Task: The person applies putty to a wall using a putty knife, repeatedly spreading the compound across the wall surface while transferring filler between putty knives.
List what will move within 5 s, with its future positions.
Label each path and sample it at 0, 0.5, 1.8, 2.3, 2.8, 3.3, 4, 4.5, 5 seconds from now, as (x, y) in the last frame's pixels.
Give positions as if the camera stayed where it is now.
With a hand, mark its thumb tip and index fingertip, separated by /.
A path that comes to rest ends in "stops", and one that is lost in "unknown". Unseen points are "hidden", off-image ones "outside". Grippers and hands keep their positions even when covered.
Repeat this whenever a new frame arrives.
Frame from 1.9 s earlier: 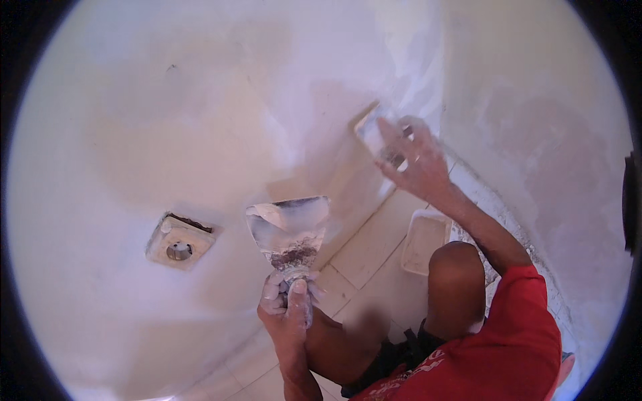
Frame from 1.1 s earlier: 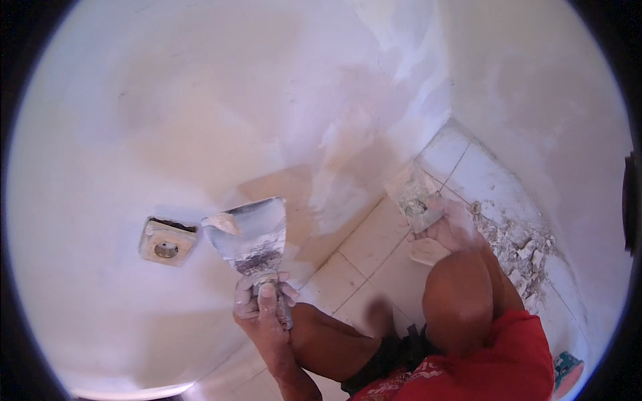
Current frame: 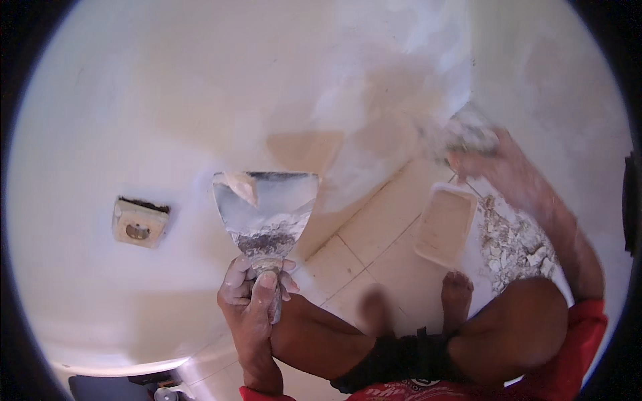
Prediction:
wide metal putty knife with handle: (266, 229) (228, 267) (246, 234) (258, 231) (225, 246) (224, 246) (229, 243) stops
flat rectangular putty scraper: (456, 138) (389, 127) (359, 185) (290, 223) (363, 131) (354, 118) (318, 166) (319, 150) (343, 151)
left hand: (263, 274)/(264, 263) (236, 307)/(239, 291) (249, 278)/(252, 269) (268, 276)/(265, 257) (241, 282)/(241, 268) (241, 285)/(239, 271) (245, 282)/(243, 267) stops
right hand: (446, 156)/(450, 156) (384, 145)/(380, 119) (348, 202)/(346, 172) (299, 247)/(274, 215) (359, 158)/(361, 114) (347, 154)/(354, 107) (328, 179)/(337, 137) (328, 163)/(330, 119) (338, 167)/(350, 130)

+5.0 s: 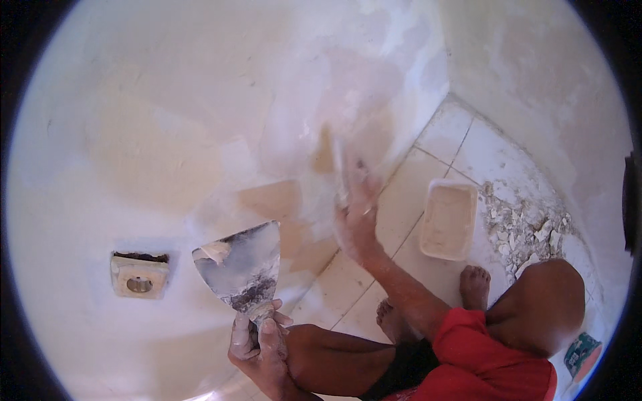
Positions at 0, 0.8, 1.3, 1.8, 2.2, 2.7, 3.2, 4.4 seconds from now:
wide metal putty knife with handle: (246, 282) (242, 286) (239, 289) (238, 290) (229, 297) (230, 298) (245, 279) (241, 291)
flat rectangular putty scraper: (342, 167) (312, 167) (317, 137) (316, 171) (395, 126) (341, 156) (333, 172) (402, 146)
left hand: (266, 320)/(263, 307) (265, 324)/(260, 309) (262, 328)/(255, 312) (260, 328)/(254, 313) (257, 334)/(250, 318) (251, 332)/(250, 320) (258, 314)/(259, 303) (259, 325)/(255, 313)
right hand: (339, 184)/(347, 145) (317, 182)/(319, 143) (314, 167)/(326, 116) (323, 191)/(319, 152) (393, 149)/(397, 122) (344, 181)/(347, 143) (342, 184)/(344, 161) (400, 157)/(404, 141)

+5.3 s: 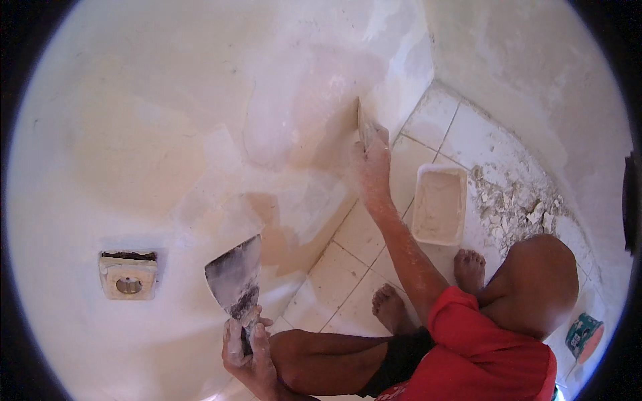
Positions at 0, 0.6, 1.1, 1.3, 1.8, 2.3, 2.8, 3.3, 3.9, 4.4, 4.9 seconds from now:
wide metal putty knife with handle: (239, 291) (244, 294) (245, 297) (247, 294) (244, 293) (247, 293) (244, 298) (247, 297) (241, 298) (237, 303) (233, 310)
flat rectangular putty scraper: (364, 128) (343, 113) (363, 112) (333, 115) (316, 151) (325, 113) (376, 115) (331, 171) (346, 146) (333, 159) (365, 129)
left hand: (258, 325)/(251, 312) (261, 327)/(253, 312) (263, 332)/(256, 317) (263, 329)/(256, 314) (262, 326)/(256, 312) (262, 328)/(256, 314) (262, 333)/(254, 317) (264, 332)/(255, 318) (264, 331)/(254, 315) (263, 336)/(253, 320) (260, 342)/(248, 326)
right hand: (357, 144)/(366, 120) (338, 148)/(351, 104) (358, 132)/(369, 102) (334, 144)/(339, 103) (326, 168)/(327, 132) (326, 142)/(331, 99) (362, 136)/(372, 97) (337, 200)/(333, 155) (335, 183)/(348, 141) (332, 189)/(336, 149) (359, 157)/(367, 125)

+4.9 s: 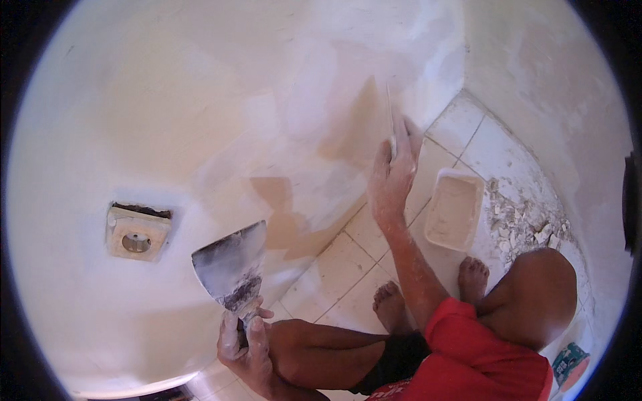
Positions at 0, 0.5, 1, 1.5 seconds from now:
wide metal putty knife with handle: (236, 282) (237, 282) (244, 268) (341, 207)
flat rectangular putty scraper: (393, 120) (325, 189) (351, 194) (458, 142)
left hand: (257, 318)/(248, 301) (254, 322)/(248, 304) (257, 307)/(253, 291) (309, 250)/(325, 236)
right hand: (384, 147)/(396, 117) (345, 206)/(330, 171) (358, 203)/(357, 176) (460, 159)/(469, 140)

